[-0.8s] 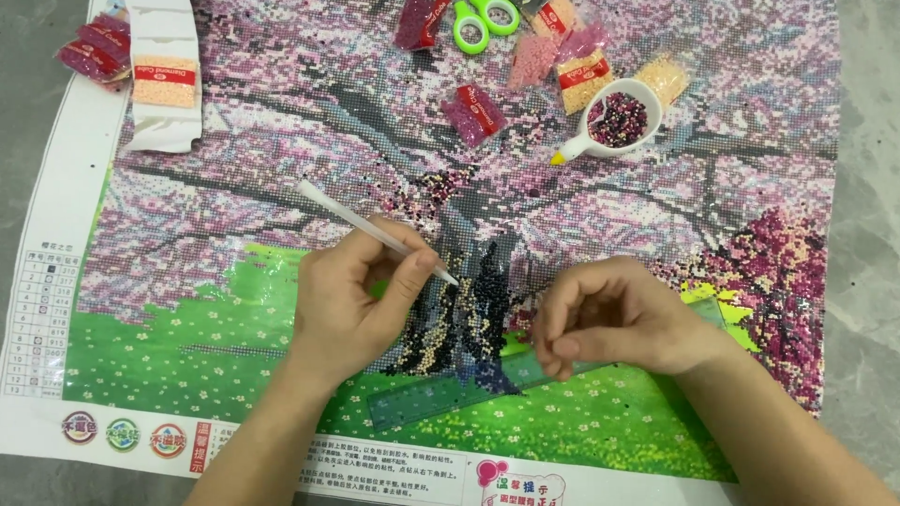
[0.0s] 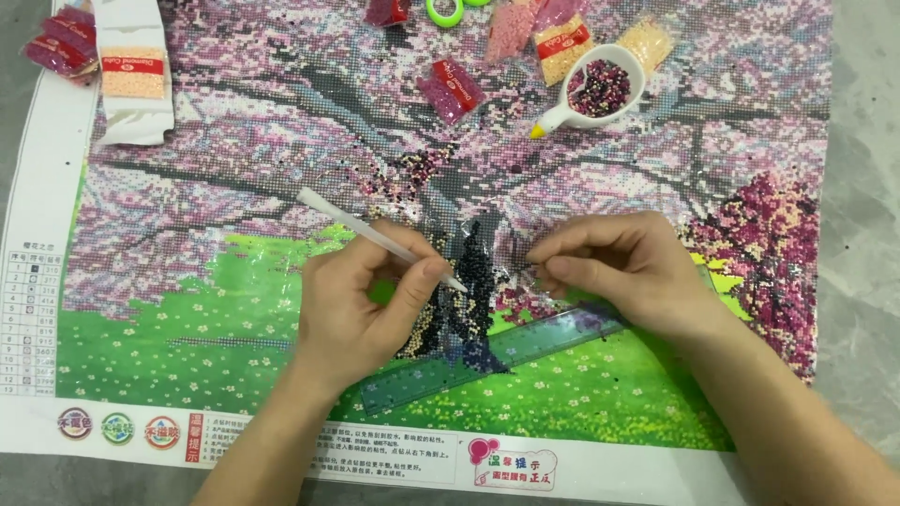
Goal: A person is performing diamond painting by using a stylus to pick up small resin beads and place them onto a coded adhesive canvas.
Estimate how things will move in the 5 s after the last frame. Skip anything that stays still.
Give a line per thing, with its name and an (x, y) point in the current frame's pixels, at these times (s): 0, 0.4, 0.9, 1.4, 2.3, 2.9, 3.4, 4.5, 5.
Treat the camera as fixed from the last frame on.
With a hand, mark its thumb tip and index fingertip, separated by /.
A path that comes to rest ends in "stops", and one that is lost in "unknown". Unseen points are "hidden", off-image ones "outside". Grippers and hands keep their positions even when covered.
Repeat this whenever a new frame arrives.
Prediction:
white translucent stylus pen: (381, 239) (467, 264) (486, 289) (484, 286) (502, 286) (499, 290) (510, 300) (479, 274) (490, 273)
transparent green ruler: (534, 340) (563, 383) (564, 363) stops
left hand: (437, 260)/(437, 267) (522, 293)/(513, 292) (538, 305)/(536, 301) (539, 300)/(532, 296) (542, 296)/(531, 290) (545, 300)/(534, 291) (546, 302)/(538, 293) (535, 289)/(527, 283) (534, 292)/(531, 286)
right hand: (557, 270)/(535, 262) (600, 345)/(585, 336) (637, 305)/(615, 306) (596, 337)/(579, 332) (593, 334)/(576, 330) (594, 333)/(575, 330) (593, 333)/(575, 329) (580, 325)/(544, 305) (580, 325)/(547, 307)

